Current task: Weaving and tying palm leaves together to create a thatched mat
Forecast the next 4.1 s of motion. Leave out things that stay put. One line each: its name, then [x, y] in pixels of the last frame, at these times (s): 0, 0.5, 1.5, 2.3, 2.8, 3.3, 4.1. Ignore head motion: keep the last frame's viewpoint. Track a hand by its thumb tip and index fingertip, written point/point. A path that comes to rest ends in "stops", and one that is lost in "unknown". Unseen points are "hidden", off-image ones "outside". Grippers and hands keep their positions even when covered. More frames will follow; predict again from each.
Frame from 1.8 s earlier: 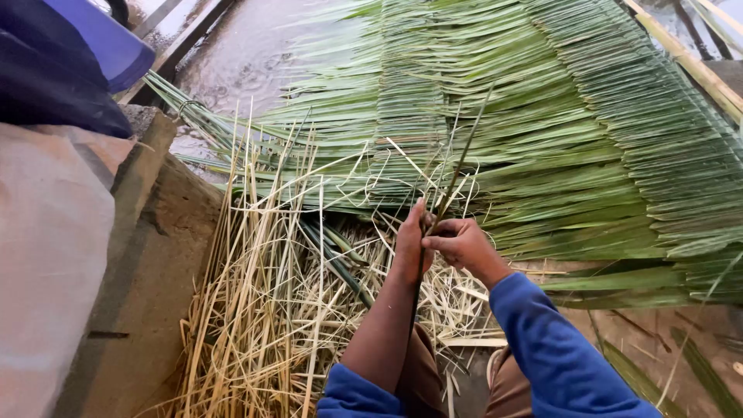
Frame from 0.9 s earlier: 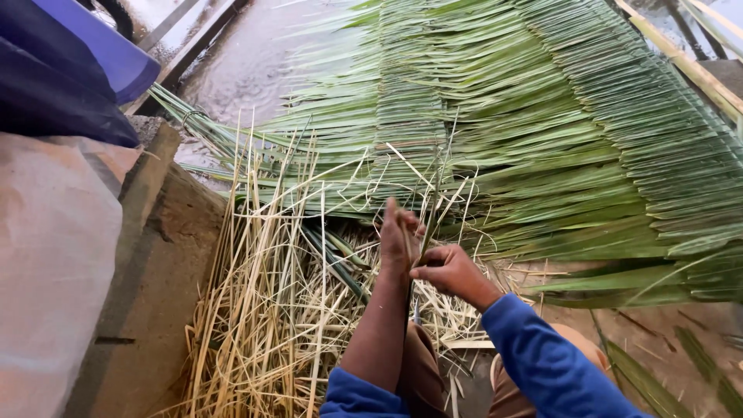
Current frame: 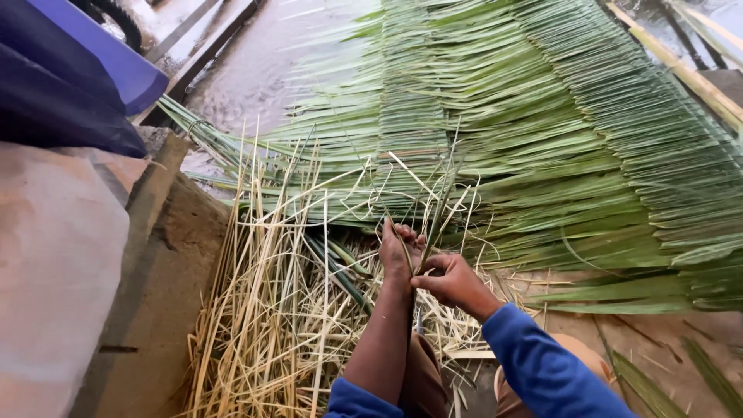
long thin green plant strip: [413, 282] [433, 276] [426, 267] [424, 266] [419, 285] [425, 274] [419, 290]
left hand: [384, 219]/[398, 231] [419, 215]/[432, 235] [425, 218]/[439, 235] [404, 225]/[418, 238] [385, 225]/[401, 236] [404, 214]/[428, 238] [386, 227]/[400, 237]
right hand: [414, 281]/[420, 277] [437, 260]/[443, 257] [430, 258]/[434, 254] [428, 258]/[431, 258] [423, 286]/[426, 281] [430, 262]/[435, 261] [425, 291]/[428, 287]

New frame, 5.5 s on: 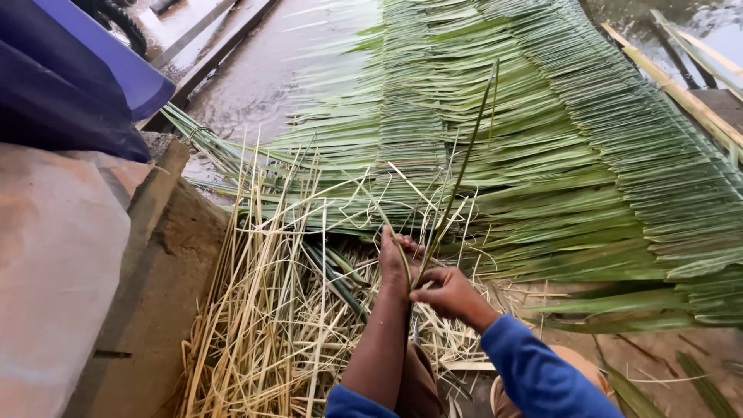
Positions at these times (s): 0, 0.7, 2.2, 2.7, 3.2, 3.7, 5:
long thin green plant strip: [411, 293] [416, 274] [414, 289] [427, 274] [423, 276] [411, 298] [364, 267]
left hand: [379, 228]/[396, 244] [398, 225]/[413, 242] [398, 228]/[410, 242] [410, 219]/[432, 240] [419, 224]/[431, 244] [398, 219]/[417, 246] [356, 241]/[364, 247]
right hand: [412, 296]/[417, 290] [418, 271]/[425, 268] [417, 289]/[422, 285] [431, 262]/[435, 260] [427, 272]/[432, 268] [413, 303]/[419, 298] [364, 265]/[368, 262]

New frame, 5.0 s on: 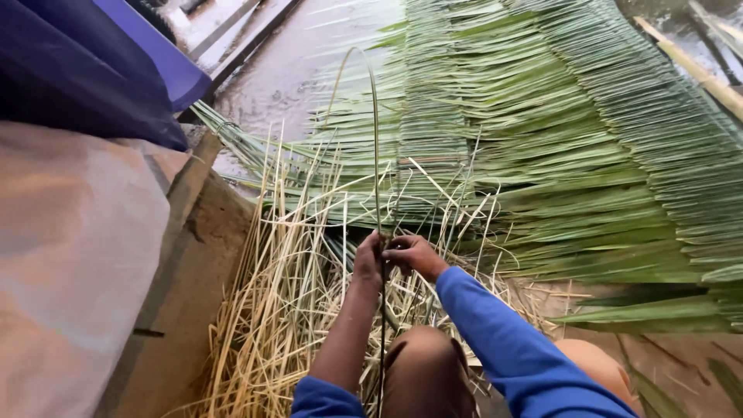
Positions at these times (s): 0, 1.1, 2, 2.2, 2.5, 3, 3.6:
long thin green plant strip: [382, 255] [394, 256] [393, 270] [390, 276] [394, 263] [390, 274] [397, 259]
left hand: [374, 231]/[382, 237] [385, 210]/[394, 229] [372, 210]/[377, 221] [362, 208]/[372, 218] [388, 230]/[395, 246] [379, 232]/[387, 241] [389, 246]/[397, 262]
right hand: [384, 254]/[387, 251] [398, 253]/[400, 248] [396, 267]/[397, 261] [393, 277]/[395, 272] [395, 263]/[400, 260] [396, 271]/[398, 264] [413, 256]/[416, 251]

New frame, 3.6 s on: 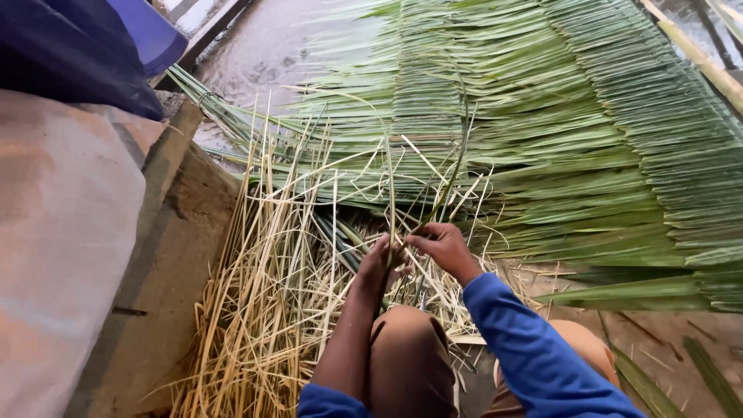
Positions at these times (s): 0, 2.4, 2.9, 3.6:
long thin green plant strip: [391, 244] [345, 396] [422, 246] [415, 246]
left hand: [383, 231]/[392, 247] [343, 327]/[344, 312] [477, 321]/[465, 311] [427, 290]/[419, 277]
right hand: [408, 241]/[410, 237] [631, 398]/[624, 390] unknown

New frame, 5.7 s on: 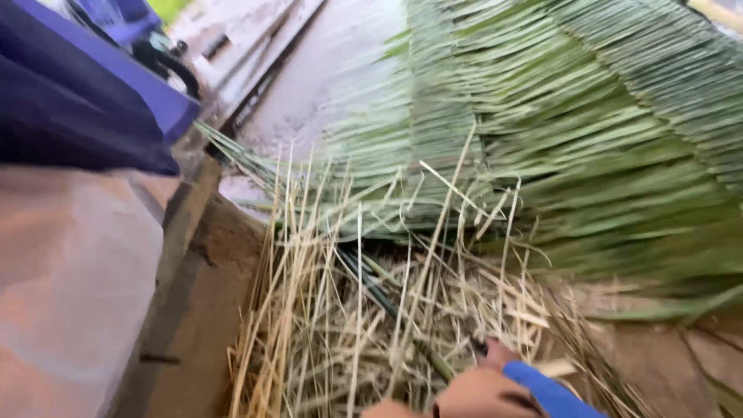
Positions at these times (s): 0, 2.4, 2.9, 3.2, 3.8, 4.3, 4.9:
long thin green plant strip: hidden hidden [400, 320] [404, 314] [407, 320] [412, 334] [382, 382]
small knife with dark handle: [475, 339] [415, 311] [438, 290] [426, 323] [412, 338] [418, 338] [436, 326]
right hand: [474, 348]/[481, 346] [400, 283]/[404, 286] [431, 278]/[437, 279] [438, 314]/[435, 316] [424, 324]/[414, 313] [428, 325]/[419, 313] [444, 311]/[433, 304]

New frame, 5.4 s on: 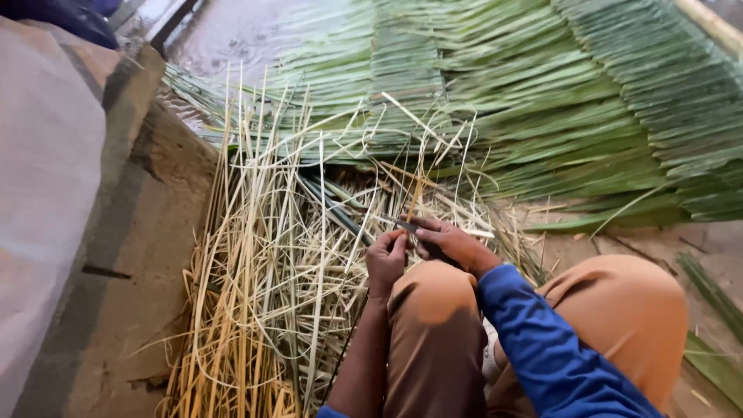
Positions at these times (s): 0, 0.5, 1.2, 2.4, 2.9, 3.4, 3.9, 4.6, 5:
long thin green plant strip: [403, 236] [398, 241] [375, 288] [392, 244] [392, 270] [374, 276] [401, 235] [383, 269] [388, 246]
left hand: [403, 235]/[406, 235] [404, 242]/[405, 241] [384, 296]/[386, 289] [403, 246]/[405, 243] [398, 275]/[399, 269] [376, 283]/[381, 284] [405, 237]/[406, 233] [396, 275]/[394, 270] [388, 247]/[389, 245]

